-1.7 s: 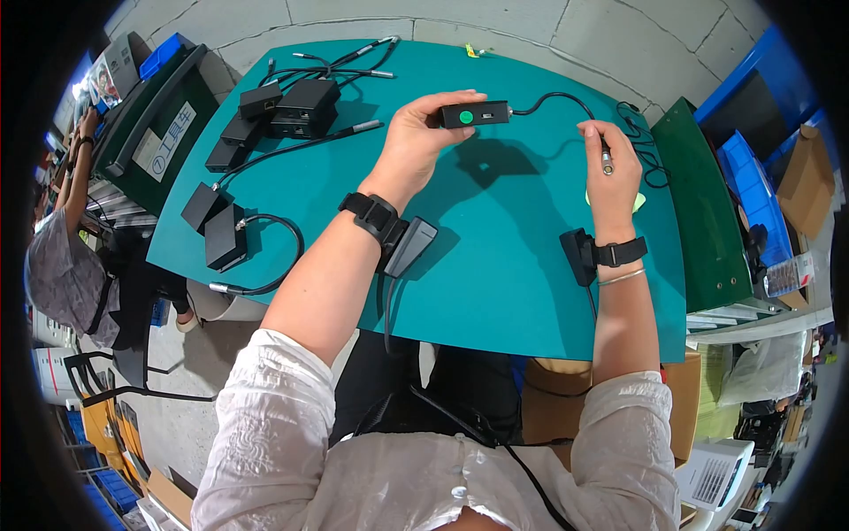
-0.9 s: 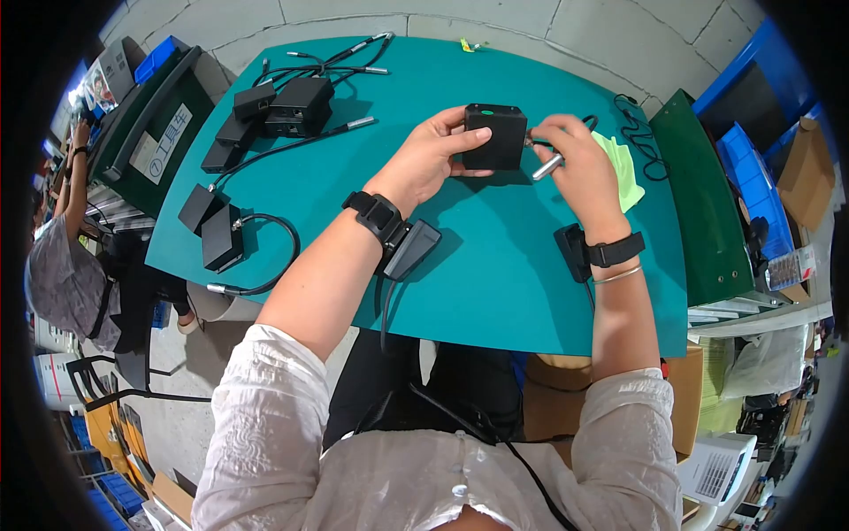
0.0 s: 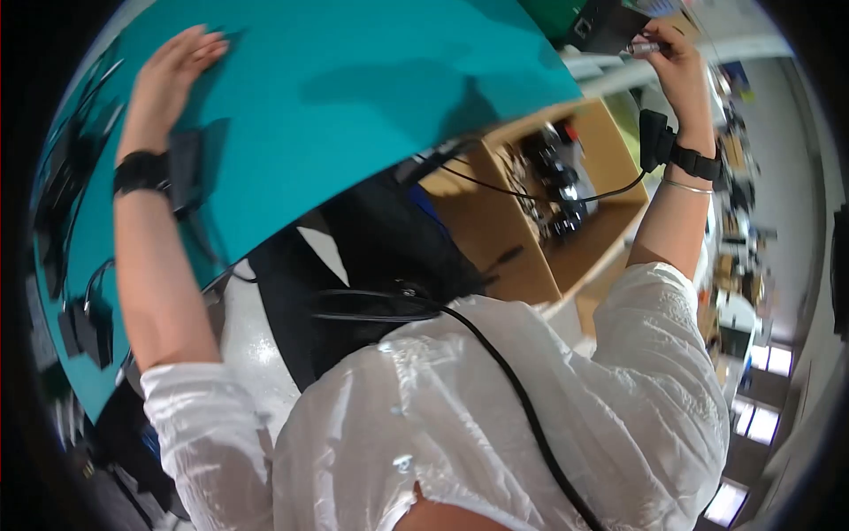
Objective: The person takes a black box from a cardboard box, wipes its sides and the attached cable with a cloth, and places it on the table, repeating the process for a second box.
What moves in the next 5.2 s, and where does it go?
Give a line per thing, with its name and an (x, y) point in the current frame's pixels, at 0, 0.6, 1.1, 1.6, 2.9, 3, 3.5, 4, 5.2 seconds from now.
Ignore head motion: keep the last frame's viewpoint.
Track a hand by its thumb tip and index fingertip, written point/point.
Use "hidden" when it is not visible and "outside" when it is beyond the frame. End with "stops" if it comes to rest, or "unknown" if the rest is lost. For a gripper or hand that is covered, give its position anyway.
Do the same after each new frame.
black box with cable: (606, 25) (512, 189) (498, 189) hidden hidden hidden hidden hidden hidden
black box with cable: (59, 161) (59, 161) (59, 161) (59, 161) hidden hidden (189, 3) (201, 11) (181, 30)
light green cloth: outside outside outside outside outside outside outside outside (221, 4)
left hand: (187, 34)/(205, 27) (187, 39)/(198, 34) (189, 38)/(199, 34) (196, 37)/(205, 31) (155, 37)/(176, 27) (159, 37)/(177, 27) (139, 21)/outside (151, 17)/outside (158, 14)/outside
right hand: (643, 46)/(636, 25) (538, 193)/(532, 187) (512, 188)/(505, 186) (551, 173)/(545, 169) unknown

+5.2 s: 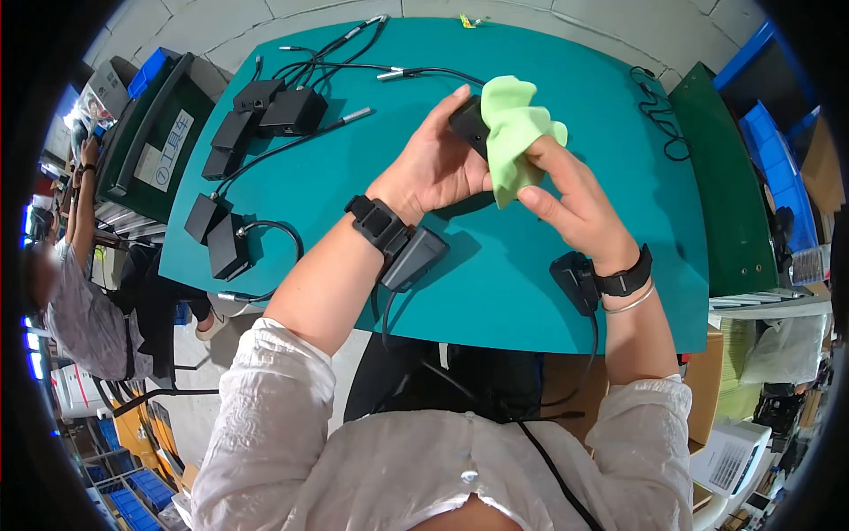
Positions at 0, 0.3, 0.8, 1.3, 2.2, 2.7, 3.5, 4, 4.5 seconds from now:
black box with cable: (472, 125) (478, 121) (504, 145) (477, 107) (508, 141) (518, 145) (471, 118) (451, 105) (417, 93)
light green cloth: (515, 133) (522, 121) (517, 113) (586, 149) stops
left hand: (459, 86)/(518, 105) (446, 79)/(507, 97) (463, 87)/(524, 112) (428, 75)/(510, 99) (466, 92)/(542, 120) (473, 89)/(545, 118) (455, 90)/(477, 100) (435, 83)/(453, 89) (393, 78)/(409, 81)
right hand: (522, 188)/(511, 144) (537, 180)/(522, 112) (546, 162)/(523, 108) (624, 121)/(618, 122) (577, 115)/(542, 108) (585, 114)/(569, 82) (663, 116)/(658, 114) (672, 122)/(659, 103) (663, 115)/(653, 101)

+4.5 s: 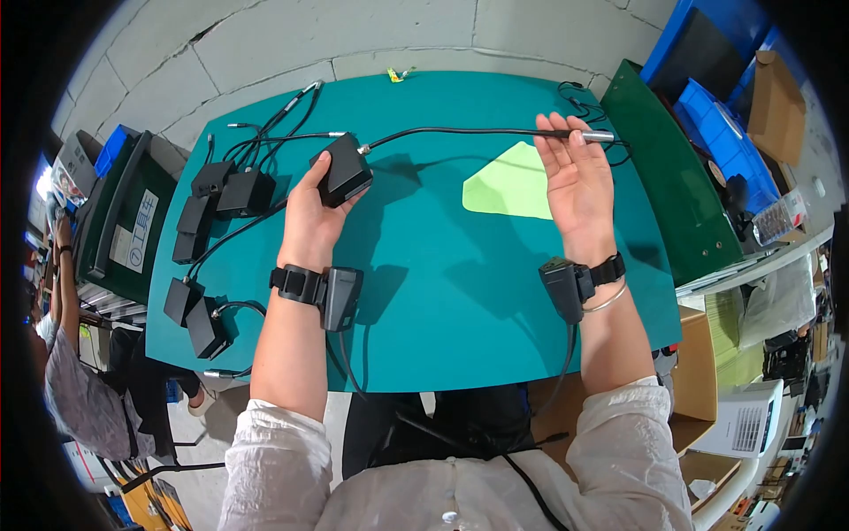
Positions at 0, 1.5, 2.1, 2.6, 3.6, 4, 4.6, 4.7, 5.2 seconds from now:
black box with cable: (342, 170) (331, 170) (339, 171) (365, 151) (401, 164) (396, 160) (397, 174) (418, 180) (454, 206)
left hand: (325, 154)/(341, 152) (317, 154)/(321, 151) (326, 154)/(329, 152) (372, 165)/(362, 132) (395, 189)/(399, 151) (394, 184)/(394, 148) (376, 159)/(400, 153) (393, 166)/(413, 158) (412, 169)/(450, 168)
right hand: (579, 132)/(569, 120) (481, 201)/(466, 181) (484, 207)/(461, 182) (608, 133)/(592, 116) (592, 140)/(581, 134) (587, 141)/(584, 131) (519, 155)/(512, 143) (497, 165)/(488, 151) (466, 201)/(460, 182)

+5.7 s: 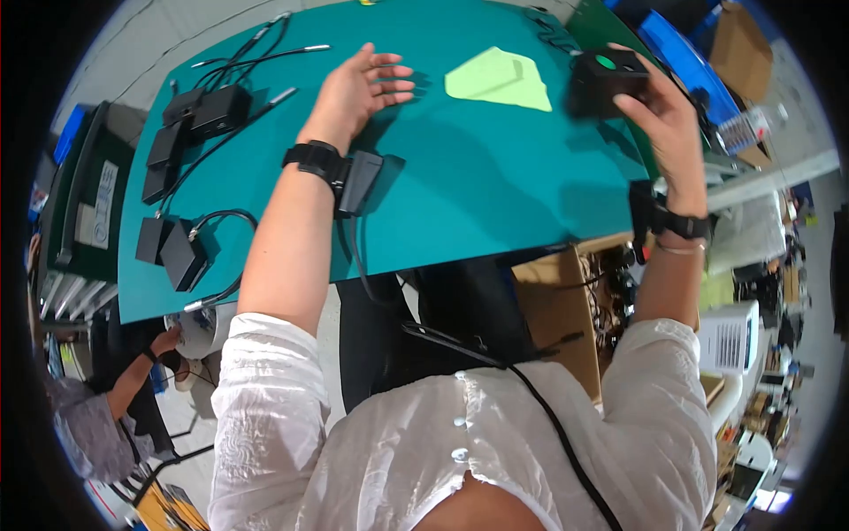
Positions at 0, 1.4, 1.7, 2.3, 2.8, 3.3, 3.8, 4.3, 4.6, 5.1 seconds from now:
black box with curved cable: (183, 255) (183, 255) (183, 255) (183, 255) (149, 149) (452, 59) (445, 79) (385, 39) (393, 42) (410, 51)
light green cloth: (500, 80) (500, 80) (500, 80) (500, 80) (500, 80) (500, 80) (500, 80) (481, 76) (483, 75) (437, 70)
left hand: (370, 47)/(399, 60) (376, 68)/(393, 72) (386, 71)/(395, 72) (352, 81)/(355, 81) (385, 72)/(390, 72) (404, 45)/(442, 67) (408, 35)/(475, 61) (333, 31)/(395, 25) (343, 36)/(406, 28) (379, 43)/(419, 47)
right hand: (614, 100)/(617, 55) (606, 349)/(605, 347) (651, 256)/(647, 253) (205, 211)/(205, 201) (202, 100)/(210, 109) (494, 45)/(478, 46) (460, 60)/(442, 60) (501, 86)/(506, 77) (502, 70)/(506, 74) (440, 91)/(447, 77)

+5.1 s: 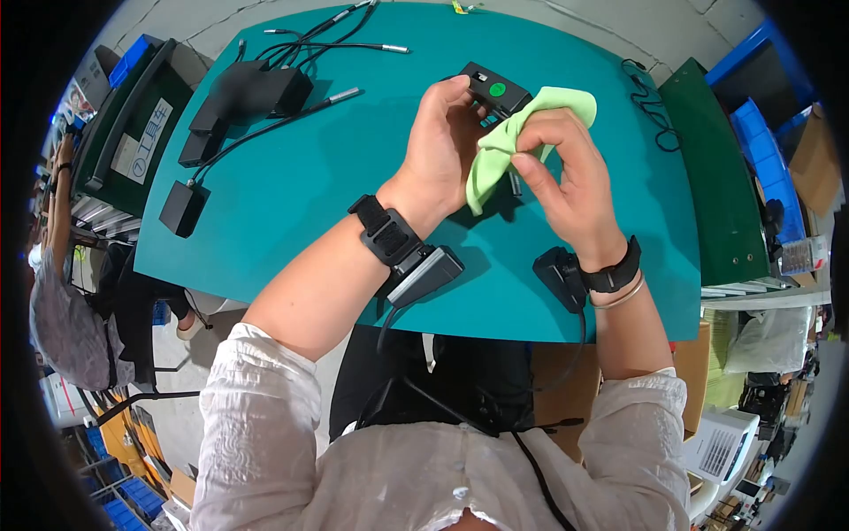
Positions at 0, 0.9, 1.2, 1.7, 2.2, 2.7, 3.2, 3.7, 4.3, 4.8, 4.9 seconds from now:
black box with curved cable: (494, 94) (470, 104) (474, 110) (489, 134) (497, 123) (470, 117) (525, 150) (512, 130) (500, 124) (511, 138) (518, 137)
light green cloth: (520, 135) (537, 111) (564, 110) (492, 137) (562, 105) (523, 116) (581, 96) (558, 128) (522, 117) (540, 132) (555, 138)
left hand: (460, 73)/(505, 88) (433, 60)/(503, 68) (441, 59)/(523, 70) (479, 87)/(523, 96) (461, 61)/(537, 97) (454, 74)/(507, 86) (517, 123)/(530, 99) (517, 130)/(518, 75) (522, 137)/(518, 77) (523, 145)/(499, 59) (514, 137)/(499, 56)
right hand: (516, 158)/(529, 142) (525, 142)/(544, 124) (572, 120)/(587, 105) (489, 195)/(468, 118) (587, 107)/(572, 85) (537, 148)/(519, 101) (598, 109)/(579, 94) (557, 125)/(557, 105) (531, 142)/(515, 108) (557, 144)/(537, 117) (572, 145)/(555, 123)

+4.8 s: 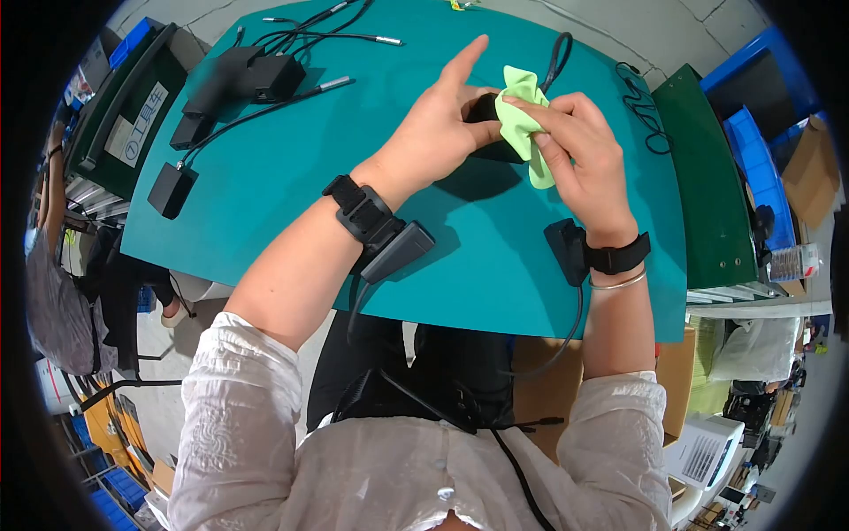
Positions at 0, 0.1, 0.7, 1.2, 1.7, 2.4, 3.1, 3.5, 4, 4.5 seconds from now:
black box with curved cable: (495, 127) (501, 126) (516, 142) (545, 120) (534, 113) (512, 88) (501, 113) (485, 72) (445, 72) (447, 60)
light green cloth: (523, 119) (538, 127) (561, 119) (589, 122) (580, 126) (554, 122) (525, 105) (574, 107) (591, 130) (585, 159)
left hand: (507, 134)/(488, 51) (498, 127)/(488, 47) (520, 141)/(520, 64) (527, 158)/(535, 83) (524, 145)/(532, 81) (509, 116)/(510, 73) (512, 133)/(523, 94) (451, 60)/(467, 65) (409, 61)/(424, 66) (411, 44)/(429, 46)
right hand: (540, 134)/(521, 106) (555, 135)/(539, 112) (536, 115)/(526, 99) (596, 99)/(577, 85) (591, 100)/(573, 81) (566, 115)/(561, 113) (544, 122)/(536, 100) (591, 100)/(591, 80) (600, 123)/(595, 113) (586, 117)/(572, 89)

